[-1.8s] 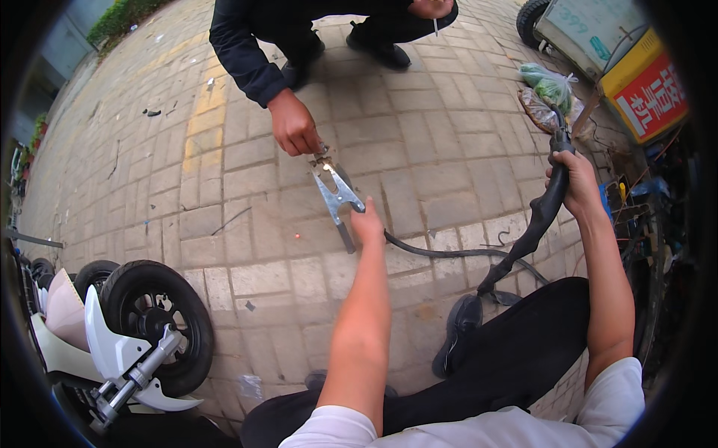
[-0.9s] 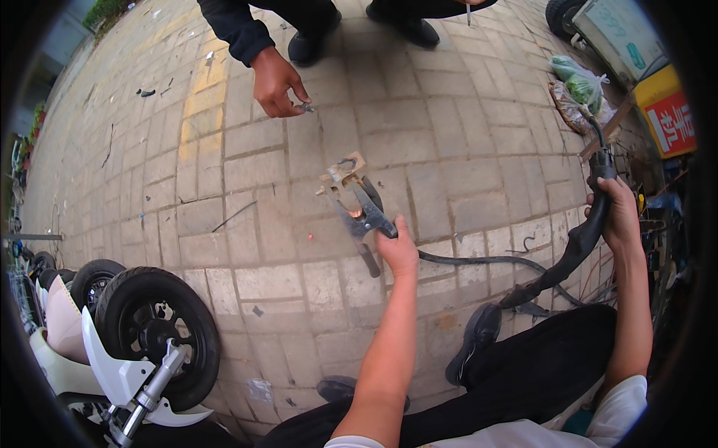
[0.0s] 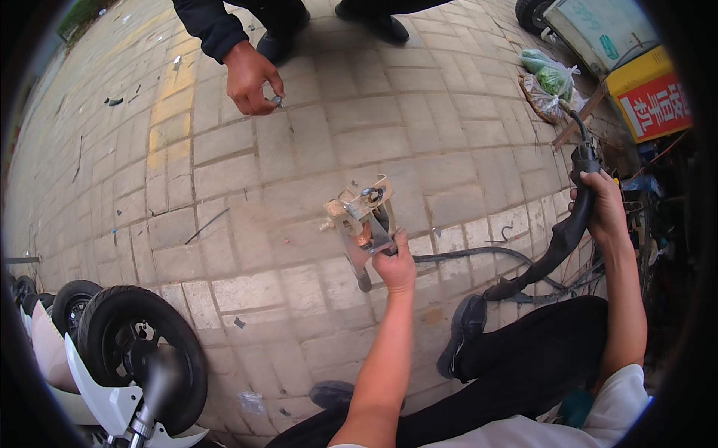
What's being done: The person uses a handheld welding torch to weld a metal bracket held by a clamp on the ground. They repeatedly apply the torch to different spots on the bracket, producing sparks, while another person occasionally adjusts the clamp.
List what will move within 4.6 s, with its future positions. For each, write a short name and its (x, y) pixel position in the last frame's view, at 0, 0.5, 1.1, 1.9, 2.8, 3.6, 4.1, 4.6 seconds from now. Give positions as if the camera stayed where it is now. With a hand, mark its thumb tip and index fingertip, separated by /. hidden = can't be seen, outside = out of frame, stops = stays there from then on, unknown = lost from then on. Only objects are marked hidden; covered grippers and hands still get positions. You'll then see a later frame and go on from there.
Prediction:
black welding torch: (585, 196) (589, 210) (590, 218) stops
silver ground clamp: (368, 237) (377, 243) (350, 242) (337, 232) (334, 236) (335, 238) stops
small metal bracket: (356, 202) (370, 207) (323, 192) (304, 183) (297, 196) stops
left hand: (401, 229)/(396, 239) (409, 236)/(402, 247) (384, 236)/(376, 239) (371, 225)/(361, 230) (366, 229)/(362, 238) (365, 232)/(362, 238) unknown
right hand: (584, 172)/(581, 169) (590, 184)/(588, 179) (594, 190)/(590, 184) stops

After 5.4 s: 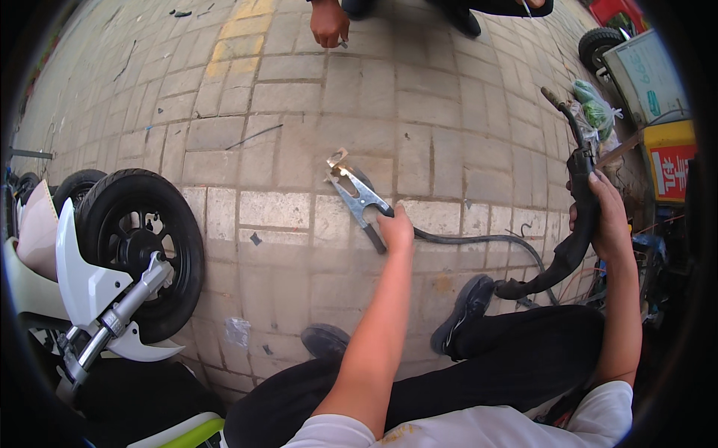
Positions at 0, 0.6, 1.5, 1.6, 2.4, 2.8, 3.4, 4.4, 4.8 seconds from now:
black welding torch: (585, 199) (564, 173) (402, 225) (400, 222) (390, 216) (392, 216) (370, 214) (364, 217) (373, 215)
silver ground clamp: (361, 200) (364, 209) (360, 223) stops
small metal bracket: (337, 159) (336, 170) (329, 190) stops
left hand: (398, 203)/(385, 212) (381, 234)/(372, 245) (377, 249)/(375, 258) (377, 246)/(377, 254) (407, 262)/(382, 249) (411, 249)/(380, 244) (416, 255)/(383, 240) (415, 257)/(381, 240) unknown
right hand: (593, 173)/(578, 174) (559, 155)/(553, 155) (393, 202)/(398, 206) (396, 199)/(398, 205) (379, 206)/(383, 198) (384, 201)/(386, 195) (366, 199)/(379, 196) (362, 202)/(380, 201) (372, 199)/(382, 192)

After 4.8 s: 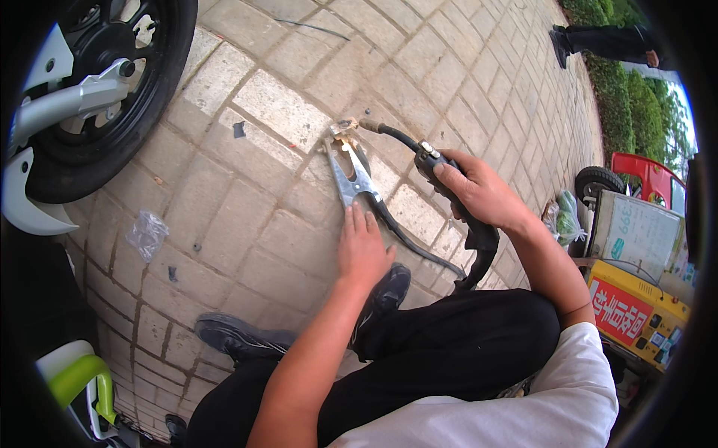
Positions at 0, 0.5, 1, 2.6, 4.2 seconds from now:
black welding torch: (445, 183) (441, 180) (440, 179) (453, 151) (438, 159)
silver ground clamp: (355, 182) (355, 182) (354, 182) (364, 187) (333, 174)
right hand: (437, 166)/(433, 166) (431, 169)/(424, 164) (433, 163)/(431, 172) (392, 221)/(391, 198) (428, 154)/(451, 149)

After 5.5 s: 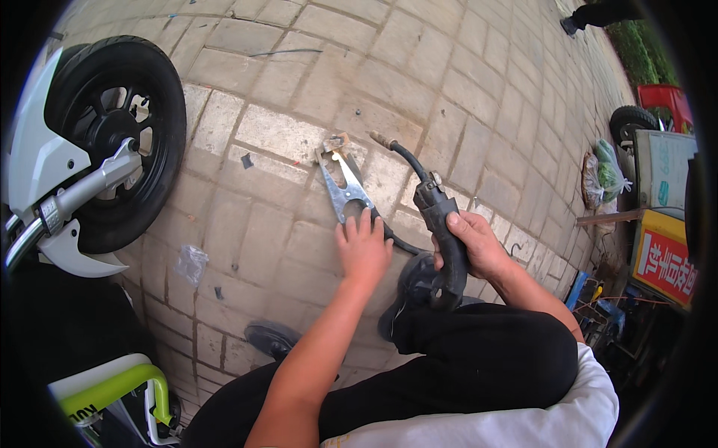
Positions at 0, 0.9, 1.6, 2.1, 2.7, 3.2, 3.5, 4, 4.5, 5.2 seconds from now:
black welding torch: (440, 224) (463, 258) (425, 221) (414, 206) (411, 197) (414, 200) (411, 197) (410, 195) (413, 196) (408, 192)
left hand: (388, 243)/(377, 219) (392, 245)/(378, 216) (397, 216)/(382, 203) (394, 181)/(415, 192) (393, 173)/(411, 181) (396, 176)/(415, 184) (392, 174)/(410, 181) (391, 178)/(405, 177) (394, 174)/(414, 185) (389, 169)/(410, 180)
right hand: (452, 208)/(439, 230) (456, 242)/(447, 237) (418, 198)/(416, 201) (406, 195)/(406, 195) (402, 189)/(400, 186) (406, 189)/(406, 187) (401, 186)/(404, 186) (400, 189)/(398, 186) (405, 188)/(405, 186) (400, 182)/(404, 186)

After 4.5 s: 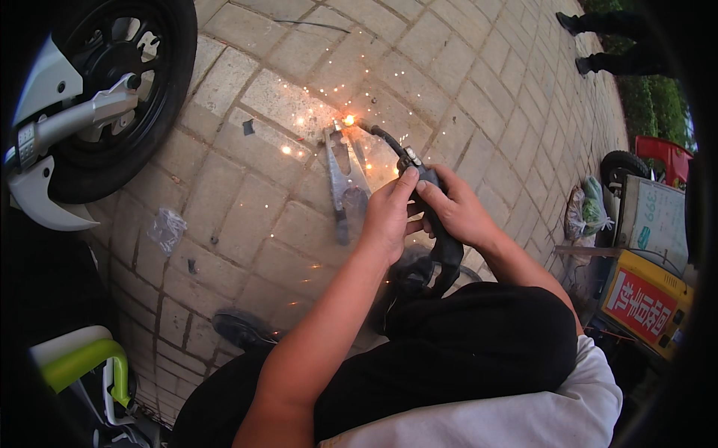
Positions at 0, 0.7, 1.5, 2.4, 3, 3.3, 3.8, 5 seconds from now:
left hand: (410, 167)/(424, 182) (406, 161)/(421, 177) (418, 163)/(433, 179) (412, 159)/(427, 172) (415, 161)/(430, 175) (415, 160)/(428, 173) (413, 159)/(422, 166) (415, 156)/(428, 170)
right hand: (418, 183)/(414, 182) (415, 176)/(414, 181) (427, 177)/(422, 180) (421, 173)/(416, 178) (426, 173)/(421, 176) (427, 171)/(422, 173) (421, 171)/(418, 175) (425, 169)/(424, 165)

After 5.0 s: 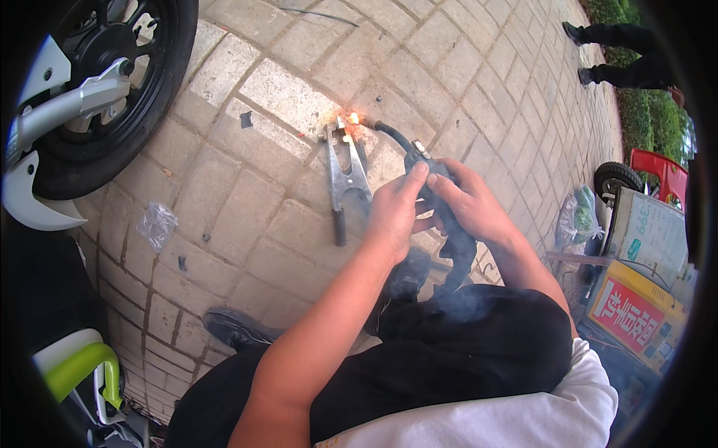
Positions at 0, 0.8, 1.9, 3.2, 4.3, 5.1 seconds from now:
black welding torch: (438, 188) (438, 190) (438, 191) (504, 175) (472, 158) (507, 181)
left hand: (423, 163)/(432, 176) (422, 162)/(433, 179) (426, 165)/(435, 180) (425, 207)/(419, 213) (338, 237)/(327, 236) (344, 232)/(336, 231)
right hand: (432, 176)/(428, 170) (433, 174)/(425, 178) (437, 178)/(431, 175) (507, 152)/(499, 156) (466, 143)/(488, 143) (513, 165)/(506, 169)

